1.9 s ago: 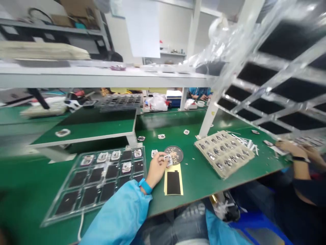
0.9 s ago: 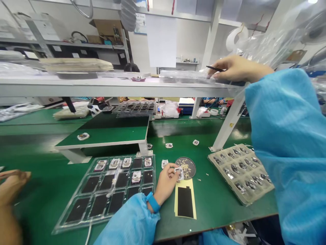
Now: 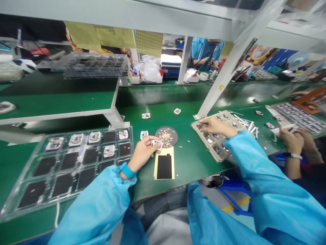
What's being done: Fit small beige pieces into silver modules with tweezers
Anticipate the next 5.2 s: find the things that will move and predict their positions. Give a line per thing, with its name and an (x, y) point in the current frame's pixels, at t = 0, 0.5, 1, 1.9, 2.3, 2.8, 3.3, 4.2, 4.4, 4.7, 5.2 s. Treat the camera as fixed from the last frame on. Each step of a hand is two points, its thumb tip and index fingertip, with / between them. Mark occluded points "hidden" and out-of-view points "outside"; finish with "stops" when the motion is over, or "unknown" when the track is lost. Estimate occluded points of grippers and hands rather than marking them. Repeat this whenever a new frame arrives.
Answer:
black tweezers: (204, 124) (181, 130) (171, 138) (170, 136) (171, 135) (171, 136) (170, 136) (169, 135) (173, 132) (170, 139) (167, 141)
white and silver module housing: (157, 144) (155, 145) (152, 139) (154, 138) (156, 136) (155, 136) (158, 136) (157, 138) (157, 138) stops
small silver metal insert: hidden (174, 131) (159, 143) (159, 142) (160, 141) (159, 141) (161, 142) (160, 142) (161, 143) hidden hidden
left hand: (163, 144)/(159, 140) (158, 138)/(159, 142) (154, 138)/(157, 136) (161, 144)/(160, 135) (163, 145)/(160, 136) (162, 144)/(159, 136) (162, 144)/(162, 137) (163, 142)/(162, 136) (161, 144)/(162, 138) (159, 145)/(161, 138) (158, 145)/(161, 138)
right hand: (201, 129)/(201, 126) (174, 133)/(177, 131) (162, 143)/(166, 149) (162, 140)/(168, 145) (161, 140)/(164, 138) (160, 139)/(162, 137) (158, 141)/(160, 142) (161, 136)/(161, 140) (164, 135)/(163, 136) (162, 142)/(161, 142) (162, 145)/(160, 141)

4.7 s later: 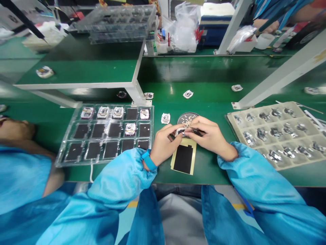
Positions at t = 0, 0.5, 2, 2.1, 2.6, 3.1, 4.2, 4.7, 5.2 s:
black tweezers: (198, 131) (193, 133) (204, 125) (200, 129) (198, 131) (203, 128) (203, 135) (205, 132) (204, 128)
white and silver module housing: (181, 131) (181, 132) (160, 90) stops
white and silver module housing: (149, 96) (149, 96) hidden hidden (180, 142) (176, 140) (171, 141) (171, 140) (171, 138)
right hand: (186, 133)/(185, 131) (186, 135)/(184, 131) (201, 121)/(199, 126) (193, 132)/(195, 130) (192, 136)/(193, 134) (195, 134)/(197, 132) (193, 139)/(192, 137) (194, 138)/(194, 134) (197, 134)/(200, 132)

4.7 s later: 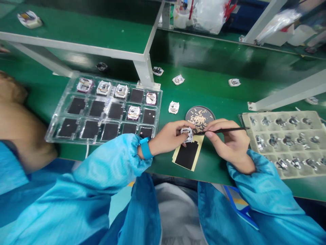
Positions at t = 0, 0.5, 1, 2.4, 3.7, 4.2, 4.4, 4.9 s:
black tweezers: (222, 131) (221, 126) (219, 128) (254, 119) (208, 124) (212, 125) (208, 126) (206, 123)
white and silver module housing: (187, 134) (188, 132) (189, 132) (187, 135) (193, 126) stops
small silver metal insert: hidden hidden hidden (235, 117) (191, 127) (192, 126) (192, 126) (189, 124)
left hand: (191, 135)/(197, 129) (191, 126)/(197, 122) (191, 127)/(197, 121) (195, 131)/(190, 128) (193, 133)/(199, 118) (194, 132)/(197, 118) (195, 130)/(198, 120) (192, 127)/(189, 123)
right hand: (206, 134)/(209, 131) (212, 132)/(216, 129) (208, 132)/(211, 129) (232, 121)/(237, 119) (195, 127)/(201, 139) (194, 128)/(200, 123) (193, 128)/(194, 124) (190, 126)/(193, 126)

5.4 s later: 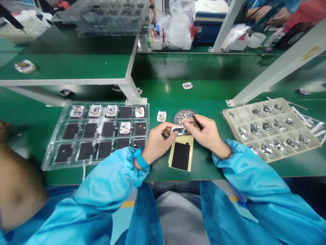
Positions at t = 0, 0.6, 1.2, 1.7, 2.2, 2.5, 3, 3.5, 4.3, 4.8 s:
black tweezers: (197, 122) (188, 131) (198, 120) (214, 116) (195, 125) (196, 125) (196, 126) (207, 119) (202, 132) (200, 133)
white and silver module housing: (178, 130) (175, 130) (161, 91) (149, 93) stops
white and silver module housing: (140, 91) hidden hidden hidden hidden (104, 112) (177, 128) (174, 130) (177, 140) (176, 141)
left hand: (177, 132)/(178, 129) (176, 133)/(178, 129) (166, 97)/(163, 89) unknown
right hand: (186, 124)/(183, 124) (182, 133)/(179, 130) (192, 121)/(190, 120) (212, 111)/(202, 118) (186, 133)/(187, 130) (186, 134)/(187, 133) (188, 134)/(189, 133) (195, 127)/(196, 126) (189, 137)/(186, 137) (188, 137)/(185, 137)

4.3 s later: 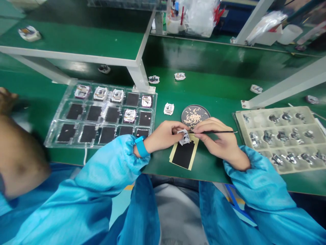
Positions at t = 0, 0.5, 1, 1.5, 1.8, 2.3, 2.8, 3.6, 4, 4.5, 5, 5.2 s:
black tweezers: (213, 132) (211, 133) (213, 128) (215, 125) (273, 118) (290, 113) (261, 116) (204, 122) (202, 124) (202, 122) stops
white and silver module housing: (184, 137) (184, 137) (185, 135) (186, 135) (185, 128) (184, 127) (183, 132) (182, 136) (185, 124) (186, 124) stops
small silver metal insert: hidden hidden hidden hidden hidden hidden (243, 117) (192, 127) (187, 125) stops
left hand: (184, 136)/(190, 131) (184, 136)/(190, 132) (182, 134)/(191, 129) (184, 133)/(192, 127) (184, 132)/(189, 121) (187, 135)/(186, 121) (190, 129)/(188, 127) (191, 127)/(188, 133) (180, 118)/(187, 116) (189, 130)/(191, 117) (189, 129)/(192, 116) (191, 131)/(192, 116)
right hand: (197, 135)/(195, 135) (196, 135)/(193, 135) (197, 135)/(197, 131) (204, 130)/(203, 129) (276, 110)/(254, 126) (272, 121)/(278, 121) (238, 123)/(246, 117) (194, 125)/(195, 129) (193, 127)/(197, 138) (191, 125)/(196, 137) (191, 125)/(197, 133) (192, 125)/(196, 122)

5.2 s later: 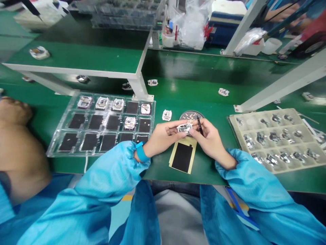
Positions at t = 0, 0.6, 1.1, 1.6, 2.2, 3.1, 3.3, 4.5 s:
white and silver module housing: (184, 128) (184, 127) (183, 127) (183, 127) (183, 128) (184, 129) (183, 129) (181, 106)
left hand: (188, 135)/(189, 121) (188, 134)/(188, 120) (187, 133)/(189, 122) (186, 131)/(189, 124) (185, 131)/(188, 126) (183, 132)/(189, 127) (183, 132)/(189, 127) (178, 106)/(180, 101)

